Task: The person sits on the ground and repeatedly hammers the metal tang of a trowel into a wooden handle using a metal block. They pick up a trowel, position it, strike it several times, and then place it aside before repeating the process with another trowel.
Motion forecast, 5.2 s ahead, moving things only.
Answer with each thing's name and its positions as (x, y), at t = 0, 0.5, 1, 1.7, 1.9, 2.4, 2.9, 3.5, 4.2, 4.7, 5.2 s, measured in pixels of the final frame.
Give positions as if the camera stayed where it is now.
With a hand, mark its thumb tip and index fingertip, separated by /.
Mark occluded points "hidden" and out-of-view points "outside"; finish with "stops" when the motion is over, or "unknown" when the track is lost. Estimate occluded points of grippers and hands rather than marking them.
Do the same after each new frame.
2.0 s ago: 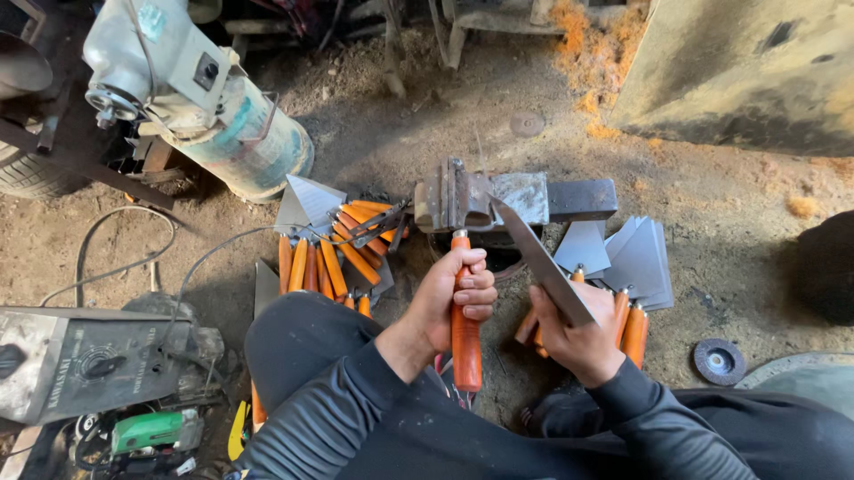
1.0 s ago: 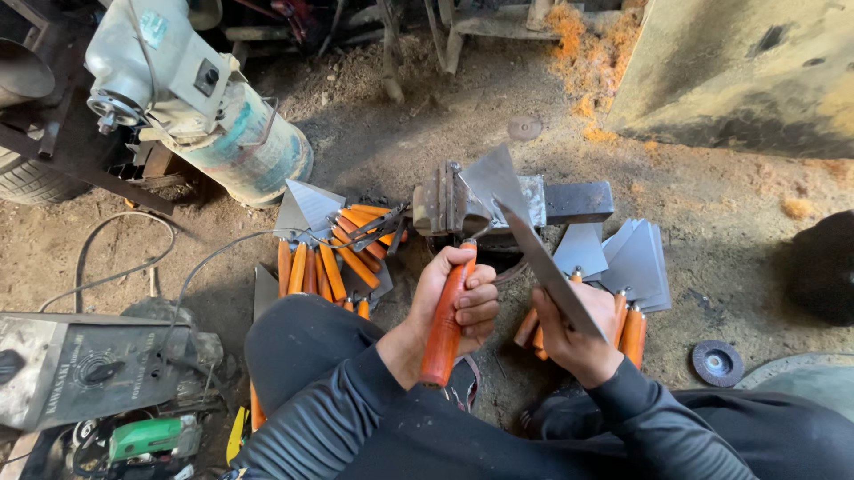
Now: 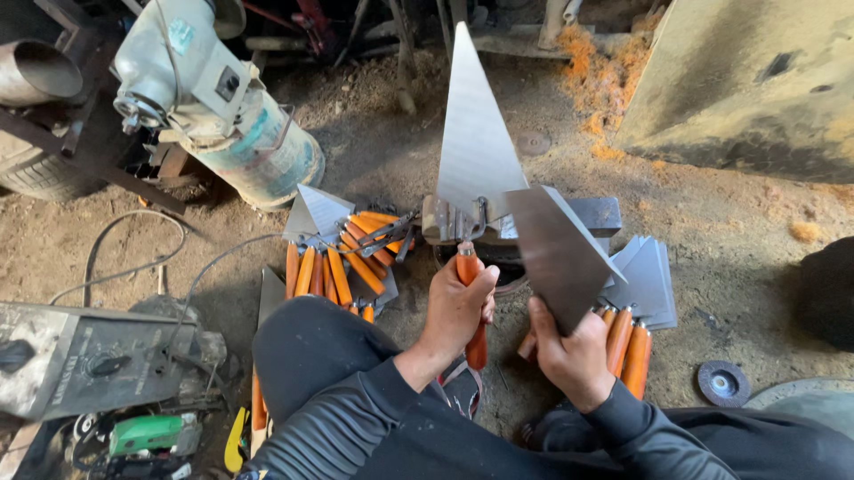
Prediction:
bare steel trowel blade: (558, 256) (549, 248) (532, 256) (516, 287) (525, 281) (511, 279) (506, 272) (583, 302) (566, 298) (559, 268) (606, 295)
wooden-handled trowel: (475, 220) (468, 205) (459, 239) (451, 257) (450, 258) (448, 262) (449, 250) (485, 237) (501, 245) (507, 248) (506, 256)
left hand: (496, 270)/(485, 279) (485, 257)/(476, 269) (421, 242)/(415, 238) (418, 240)/(408, 241) (414, 242)/(406, 243) (409, 237)/(403, 239) (399, 251)/(401, 238) (473, 230)/(472, 254) (473, 239)/(464, 274) (481, 239)/(468, 278) (487, 256)/(483, 293)
right hand: (534, 298)/(528, 295) (531, 298)/(527, 289) (539, 297)/(541, 291) (528, 322)/(527, 325) (534, 320)/(527, 309) (528, 320)/(527, 317) (526, 319)/(542, 330) (557, 314)/(554, 305) (558, 315)/(563, 313) (552, 302)/(556, 304) (579, 315)/(577, 306)

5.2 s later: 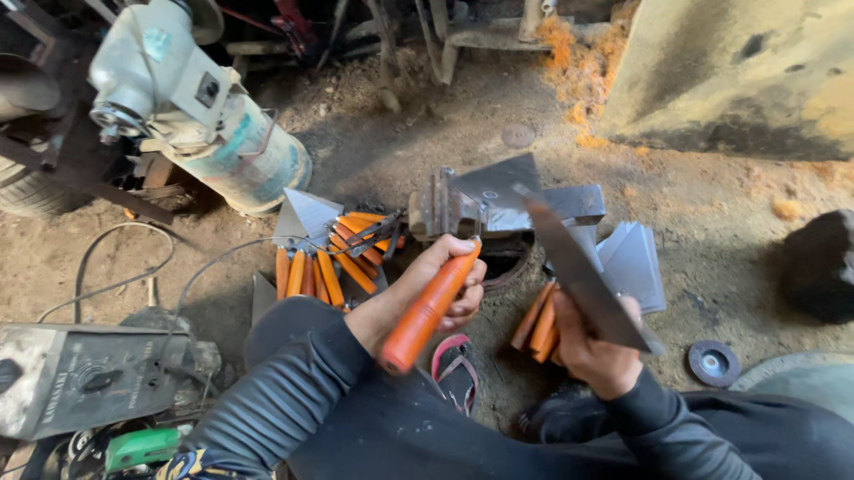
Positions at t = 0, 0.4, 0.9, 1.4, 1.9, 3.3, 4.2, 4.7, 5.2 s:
bare steel trowel blade: (584, 277) outside outside (639, 238) (495, 262) (610, 190) (435, 220) (412, 241) (441, 250)
wooden-handled trowel: (476, 236) (575, 284) (568, 280) (529, 251) stops
wooden-handled trowel: hidden hidden hidden hidden (335, 310) (278, 263) (355, 248) (359, 232) (374, 229)
left hand: (468, 245)/(465, 282) (574, 300)/(556, 305) (574, 291)/(566, 272) (565, 271)/(573, 264) (356, 330)/(352, 335) (280, 296)/(281, 298) (368, 259)/(366, 264) (369, 251)/(370, 256) (373, 245)/(375, 253)
right hand: (559, 299)/(557, 290) (803, 246)/(772, 264) (778, 240)/(750, 252) (523, 245)/(517, 257) (492, 314)/(490, 328) (572, 248)/(568, 270) (430, 266)/(436, 289) (414, 273)/(416, 274) (424, 263)/(422, 260)

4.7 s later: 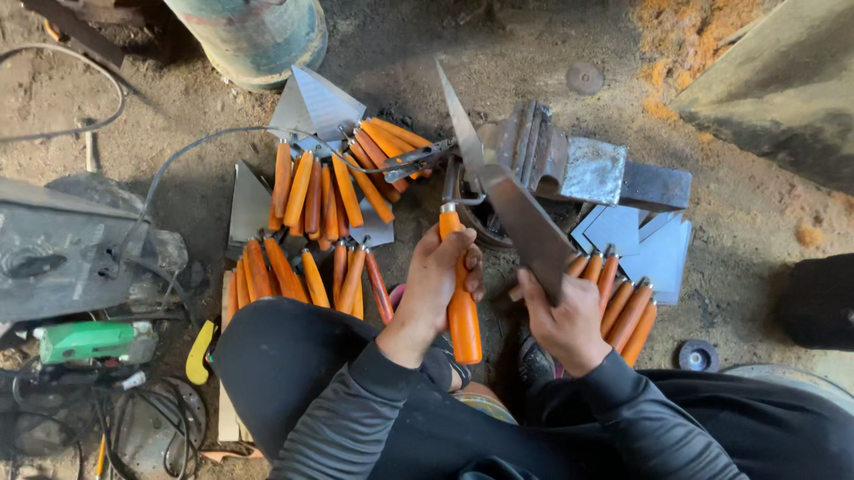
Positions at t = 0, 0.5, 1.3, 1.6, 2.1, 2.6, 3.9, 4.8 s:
bare steel trowel blade: (527, 229) (578, 260) (550, 208) (576, 222) (617, 228) (585, 210) (560, 241) (550, 241)
wooden-handled trowel: (456, 200) (522, 236) (569, 236) (572, 226) (602, 233) (560, 219) (558, 254) (555, 273)
left hand: (468, 230)/(464, 235) (476, 224)/(479, 238) (503, 230)/(498, 228) (513, 226)/(501, 217) (522, 227)/(508, 226) (496, 220)/(475, 206) (462, 209)/(450, 217) (460, 203)/(450, 208)
right hand: (521, 274)/(522, 274) (548, 269)/(544, 263) (558, 259)/(561, 249) (559, 268)/(559, 270) (573, 266)/(568, 262) (575, 272)/(576, 271) (577, 298)/(585, 305) (566, 292)/(575, 303)

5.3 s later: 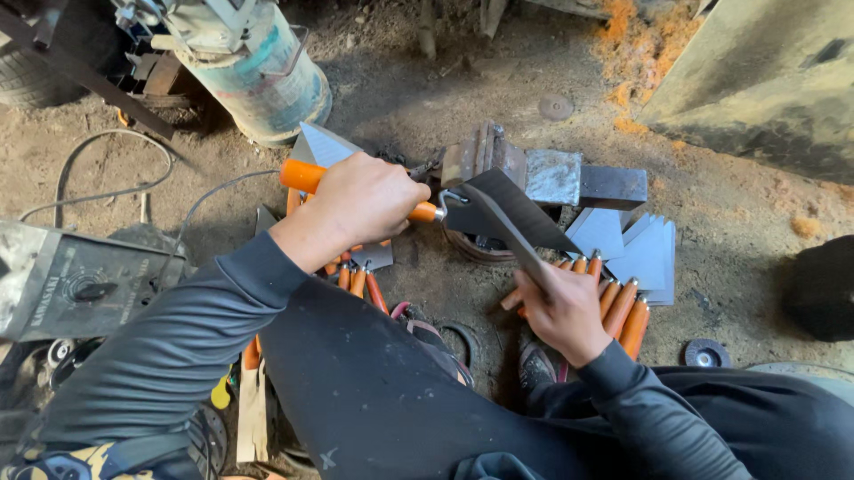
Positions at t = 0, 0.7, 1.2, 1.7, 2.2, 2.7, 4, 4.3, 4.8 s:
bare steel trowel blade: (510, 237) outside outside (743, 174) (638, 129) (601, 128) (505, 232) (536, 257) (502, 225)
wooden-handled trowel: (444, 211) (612, 239) (638, 245) (586, 259) stops
wooden-handled trowel: (362, 268) (362, 268) (362, 268) (362, 268) (362, 274) (425, 296) (436, 229) (433, 224) (424, 211)
left hand: (401, 224)/(403, 214) (536, 275)/(547, 244) (623, 284)/(616, 260) (603, 306)/(603, 269) (381, 296)/(377, 299) (430, 308)/(425, 317) (455, 260)/(461, 272) (453, 255)/(460, 269) (473, 262)/(460, 254)
right hand: (518, 279)/(514, 277) outside/(830, 277) outside (744, 202)/(718, 216) (603, 190)/(600, 208) (555, 214)/(554, 237) (517, 274)/(522, 275) (519, 271)/(523, 267) (503, 273)/(502, 264)

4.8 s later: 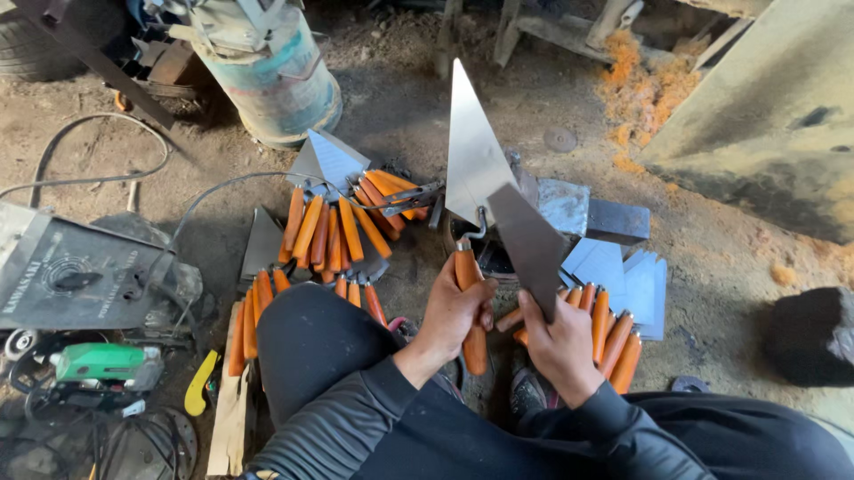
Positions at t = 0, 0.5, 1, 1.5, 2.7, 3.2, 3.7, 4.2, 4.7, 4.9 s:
bare steel trowel blade: (528, 244) (525, 243) (537, 243) (542, 248) (520, 259) (549, 259) outside outside outside outside
wooden-handled trowel: (474, 224) (464, 219) (474, 217) (506, 244) (480, 237) (491, 238) (592, 248) (655, 286) (643, 294) (643, 296)
left hand: (495, 278)/(481, 269) (486, 272)/(473, 264) (483, 272)/(474, 260) (461, 254)/(451, 242) (432, 233)/(427, 233) (441, 243)/(434, 234) (516, 272)/(523, 235) (633, 306)/(632, 288) (608, 329)/(609, 299) (609, 333)/(613, 304)
right hand: (525, 291)/(524, 283) (519, 297)/(517, 295) (527, 296)/(524, 293) (569, 290)/(576, 291) (544, 306)/(559, 316) (560, 303)/(558, 292) (787, 258)/(774, 264) outside outside/(849, 260) outside/(828, 255)

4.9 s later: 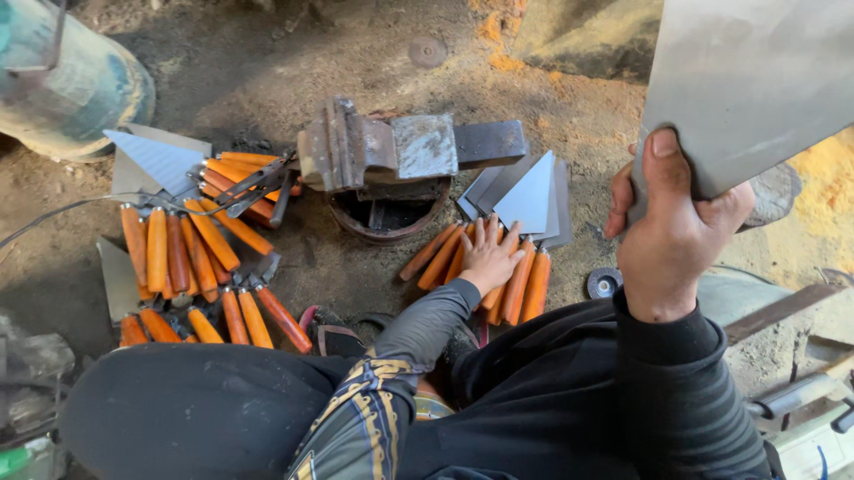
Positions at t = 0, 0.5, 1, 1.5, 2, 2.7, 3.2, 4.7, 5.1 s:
bare steel trowel blade: (747, 87) (603, 191) (406, 129) (387, 116) (476, 119) (379, 221) (364, 215) (383, 203) (389, 206)
wooden-handled trowel: (511, 229) (491, 240) stops
reddish wooden-handled trowel: (256, 283) (256, 283) (269, 296) (346, 320) (316, 237) (264, 237) (252, 239) (254, 218) (259, 216)
left hand: (521, 252)/(518, 221) (440, 255)/(433, 255) (303, 278)/(281, 290) (357, 325)/(365, 329) (354, 255)/(341, 260) (307, 241)/(328, 245) (274, 241)/(292, 256) (331, 259)/(324, 251) (325, 256)/(316, 254)
right hand: (665, 126)/(644, 155) (574, 146)/(567, 166) (382, 217)/(386, 225) (382, 222)/(394, 243) (429, 219)/(426, 227) (399, 260)/(405, 261) (395, 258)/(406, 260) (395, 263)/(397, 258) (394, 265)/(397, 263)

